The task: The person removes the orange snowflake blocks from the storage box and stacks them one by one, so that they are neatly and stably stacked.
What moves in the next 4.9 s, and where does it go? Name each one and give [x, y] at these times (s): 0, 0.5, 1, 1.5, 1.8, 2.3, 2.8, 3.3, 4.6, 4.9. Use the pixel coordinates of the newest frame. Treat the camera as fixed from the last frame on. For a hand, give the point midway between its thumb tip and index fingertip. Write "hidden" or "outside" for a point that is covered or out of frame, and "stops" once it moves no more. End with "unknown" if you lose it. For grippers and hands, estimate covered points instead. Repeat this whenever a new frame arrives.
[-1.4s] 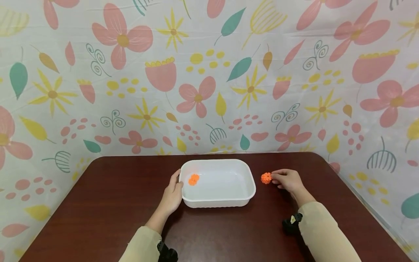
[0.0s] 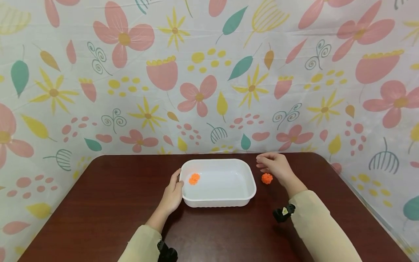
right hand: [264, 157] [249, 157] [232, 161] [214, 165] [206, 167] [203, 172] [202, 178] [201, 181] [204, 178] [206, 172]

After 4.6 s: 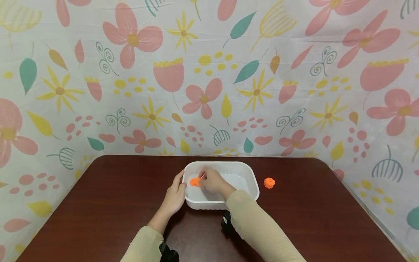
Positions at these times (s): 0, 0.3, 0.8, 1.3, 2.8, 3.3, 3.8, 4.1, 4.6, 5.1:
orange snowflake block: [198, 181] [201, 176] [212, 172] [222, 169] [247, 164] [261, 166] [272, 174] [273, 178] [271, 180] [269, 180]
right hand: [207, 180] [209, 175] [219, 170] [230, 168] [257, 162] [271, 164] [283, 172] [284, 175] stops

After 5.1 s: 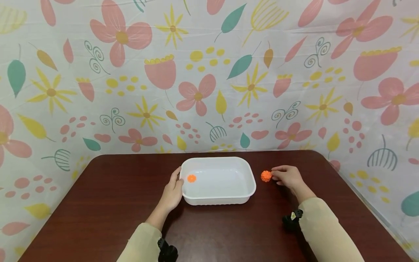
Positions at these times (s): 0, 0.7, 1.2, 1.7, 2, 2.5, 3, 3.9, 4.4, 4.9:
orange snowflake block: [192, 178] [192, 178] [192, 178] [192, 178] [192, 178] [192, 178] [190, 179] [192, 180] [193, 177] [197, 171]
right hand: [279, 170] [250, 158] [224, 164] [208, 169] [201, 171] [198, 173] [198, 177] [199, 181] [202, 176] [205, 170]

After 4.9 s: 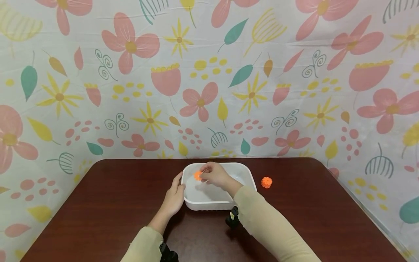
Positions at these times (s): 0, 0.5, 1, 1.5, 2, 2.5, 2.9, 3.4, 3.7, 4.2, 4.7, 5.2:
orange snowflake block: [198, 175] [206, 173] [214, 171] [221, 169] [229, 167] [238, 166] [246, 165] [255, 168] [260, 170] [267, 176] [267, 179] [266, 180]
right hand: [206, 174] [214, 171] [222, 170] [229, 168] [237, 165] [248, 163] [255, 163] [265, 166] [271, 168] [277, 173] stops

